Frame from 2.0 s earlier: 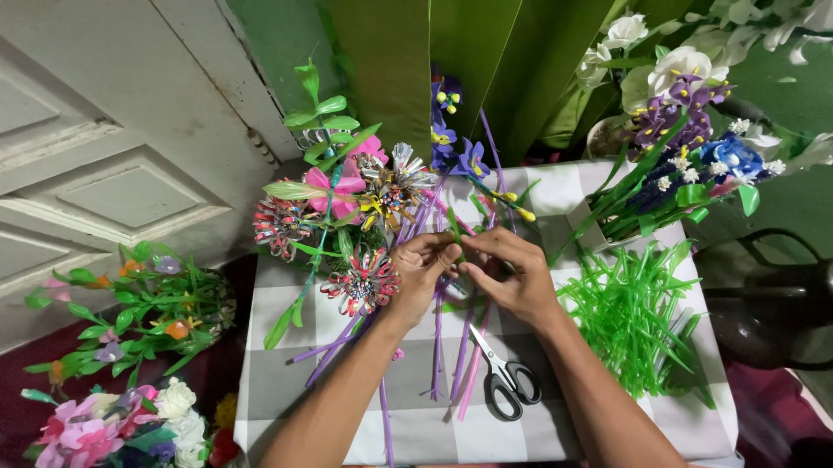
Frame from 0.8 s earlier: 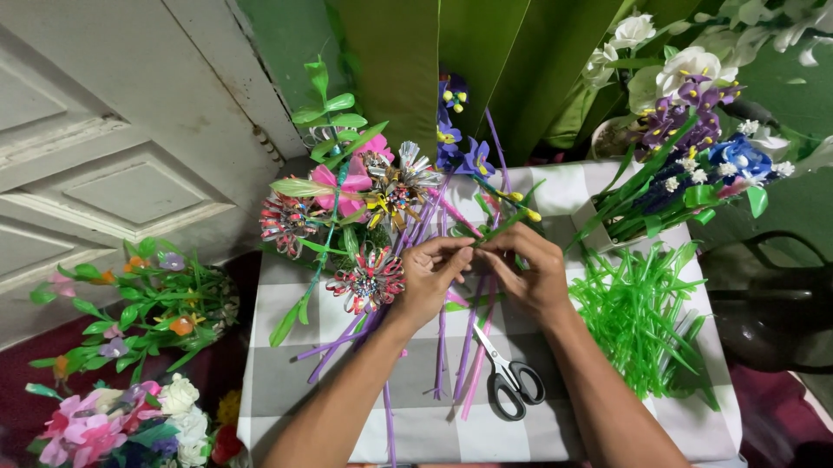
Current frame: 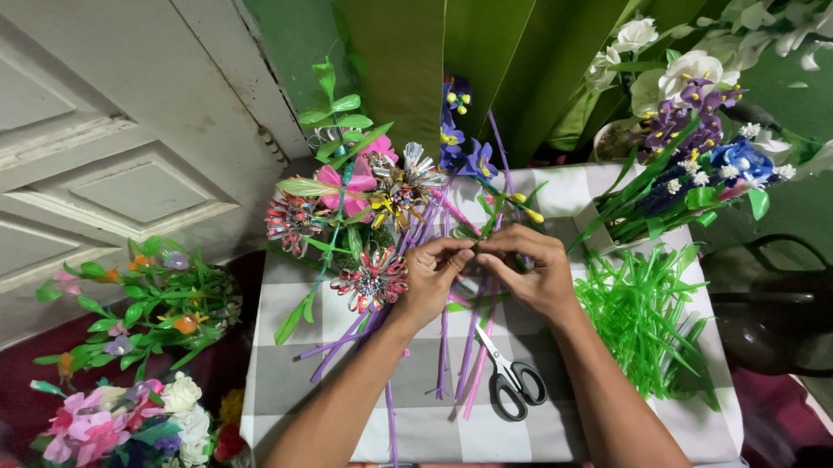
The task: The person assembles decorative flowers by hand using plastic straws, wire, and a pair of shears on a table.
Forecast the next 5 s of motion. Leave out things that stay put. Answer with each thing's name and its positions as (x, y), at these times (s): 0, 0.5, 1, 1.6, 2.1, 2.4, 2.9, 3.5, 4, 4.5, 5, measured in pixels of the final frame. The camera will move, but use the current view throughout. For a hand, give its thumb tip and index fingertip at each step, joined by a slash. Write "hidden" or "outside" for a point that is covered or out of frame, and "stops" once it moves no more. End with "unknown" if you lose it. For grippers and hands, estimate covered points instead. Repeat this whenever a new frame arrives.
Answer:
green plastic leaf strip: (489, 227) (471, 223) (480, 233) (480, 239) (495, 230) (485, 240) (496, 234) (478, 232) (477, 231) (490, 252) (481, 248)

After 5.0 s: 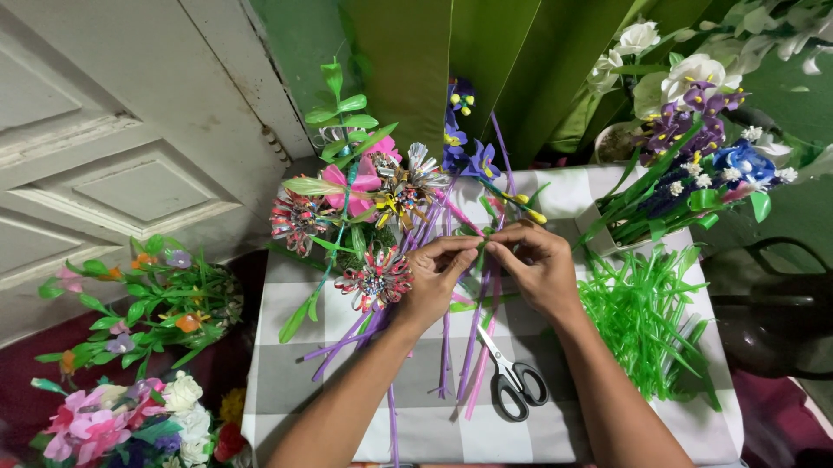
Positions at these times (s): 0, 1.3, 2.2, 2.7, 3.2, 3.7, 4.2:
green plastic leaf strip: (483, 250) (498, 265) (500, 270) (511, 258) (510, 253) (506, 258) (509, 260)
right hand: (489, 245)/(488, 237) (492, 253)/(491, 254) (488, 243)/(482, 248) (493, 243)/(485, 255) (490, 250)/(481, 249) (493, 246)/(488, 252) (494, 253)/(497, 257)

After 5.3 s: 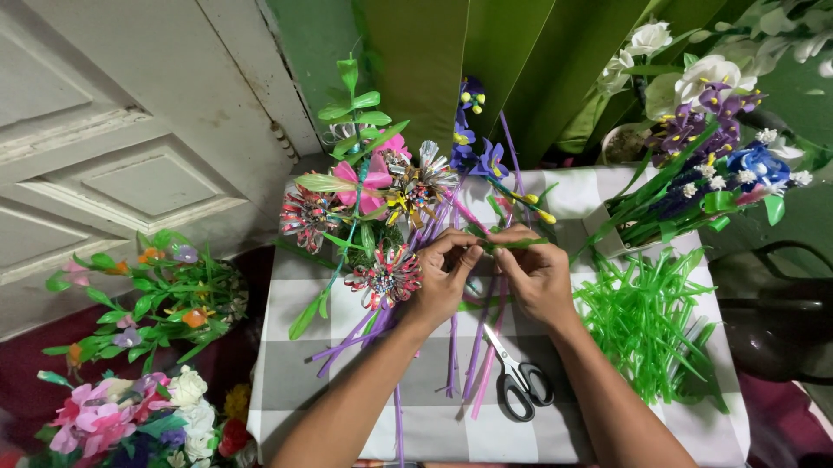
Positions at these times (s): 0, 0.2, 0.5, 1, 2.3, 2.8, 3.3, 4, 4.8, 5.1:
green plastic leaf strip: (515, 243) (519, 246) (523, 240) (520, 238) (502, 232) (493, 232) (494, 228) (493, 228) (516, 238) (504, 241)
right hand: (497, 247)/(489, 235) (490, 250)/(488, 239) (489, 248)/(494, 246) (498, 248)/(492, 248) (490, 251)/(496, 250) (496, 248)/(493, 249) (491, 254)/(496, 250) (493, 253)/(495, 248) (496, 261)/(505, 261) (499, 257)/(498, 261)

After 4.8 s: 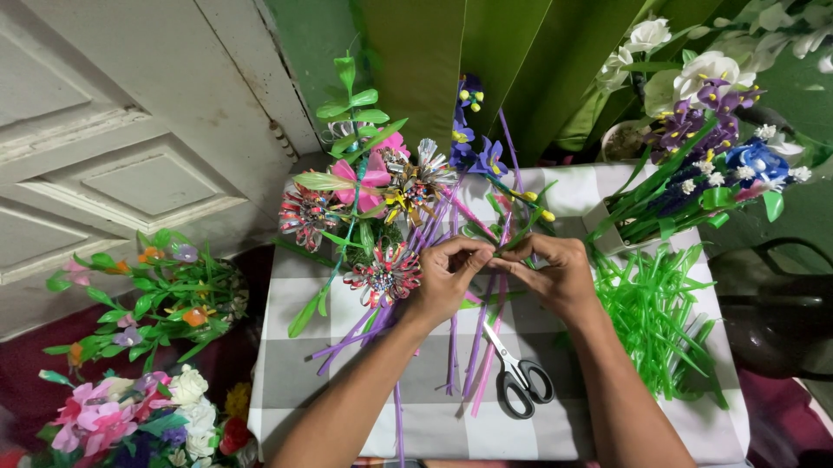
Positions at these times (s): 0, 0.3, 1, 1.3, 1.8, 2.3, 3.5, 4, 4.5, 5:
green plastic leaf strip: (515, 238) (503, 241) (512, 240) (508, 237) (526, 238) (528, 257) (510, 264) (504, 255) (501, 259) (504, 270)
left hand: (490, 249)/(494, 249) (489, 248)/(493, 247) (490, 247)/(494, 246) (485, 243)/(491, 241) (487, 245)/(491, 238) (493, 259)/(493, 248) (506, 275)/(507, 271) (499, 263)/(499, 265) (497, 262)/(500, 263) (503, 278)/(506, 276)
right hand: (495, 261)/(504, 262) (498, 258)/(498, 262) (496, 261)/(502, 259) (498, 256)/(498, 250) (519, 250)/(524, 223) (559, 270)/(558, 250) (522, 255)/(506, 242) (504, 267)/(502, 253) (501, 276)/(498, 274) (515, 273)/(504, 275)

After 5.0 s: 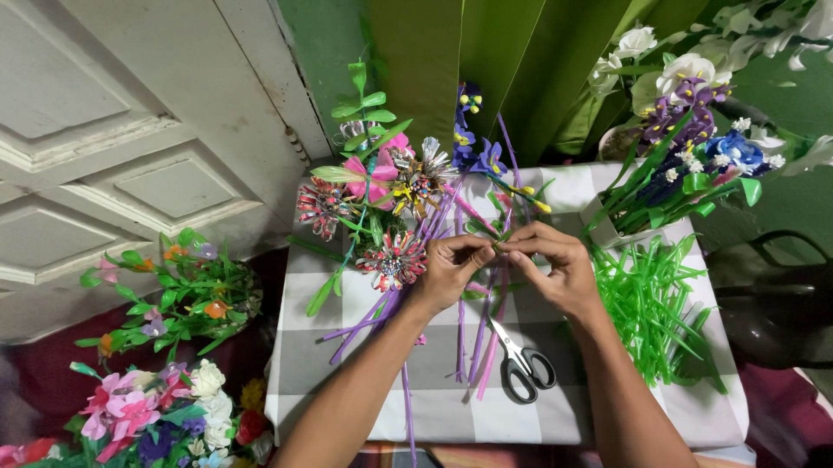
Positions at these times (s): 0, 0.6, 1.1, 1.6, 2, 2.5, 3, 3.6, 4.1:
green plastic leaf strip: (498, 244) (505, 248) (504, 244) (504, 244) (505, 244) (513, 243) (512, 243) (664, 280) hidden
left hand: (499, 251)/(501, 251) (499, 254)/(499, 251) (501, 253)/(501, 245) (503, 255)/(501, 247) (503, 253)/(501, 246) (506, 259)/(504, 249) (496, 247)/(501, 240) (473, 237)/(496, 240) (474, 239)/(488, 253)
right hand: (509, 247)/(499, 249) (501, 262)/(504, 256) (508, 246)/(506, 251) (509, 248)/(506, 254) (509, 248)/(507, 254) (510, 264)/(527, 239) (516, 247)/(516, 245) (650, 294)/(647, 304) (524, 304)/(514, 288)

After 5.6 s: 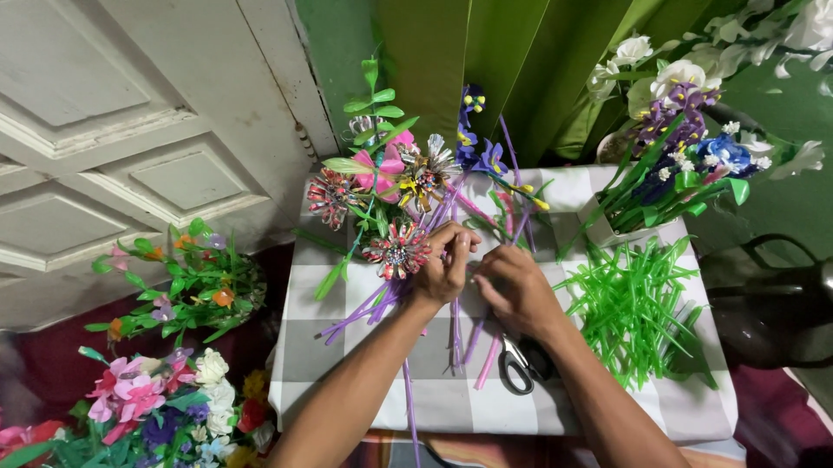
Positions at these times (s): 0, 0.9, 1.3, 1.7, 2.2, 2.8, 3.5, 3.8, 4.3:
green plastic leaf strip: hidden (505, 253) (497, 305) stops
green plastic leaf strip: (500, 208) (500, 208) (500, 208) (500, 208) (534, 259) (530, 251) (525, 239) (523, 231) (537, 228)
left hand: (467, 230)/(480, 242) (496, 262)/(499, 246) (477, 240)/(483, 231) (471, 237)/(476, 229) (469, 235)/(473, 225) (466, 234)/(470, 225) (503, 251)/(509, 267) (501, 250)/(501, 275) (508, 256)/(504, 283)
right hand: (477, 278)/(477, 280) (518, 243)/(521, 233) (571, 242)/(557, 229) (519, 249)/(520, 242) (524, 255)/(524, 254) (504, 264)/(504, 257) (529, 239)/(524, 236) (524, 229)/(522, 231) (534, 229)/(547, 229)

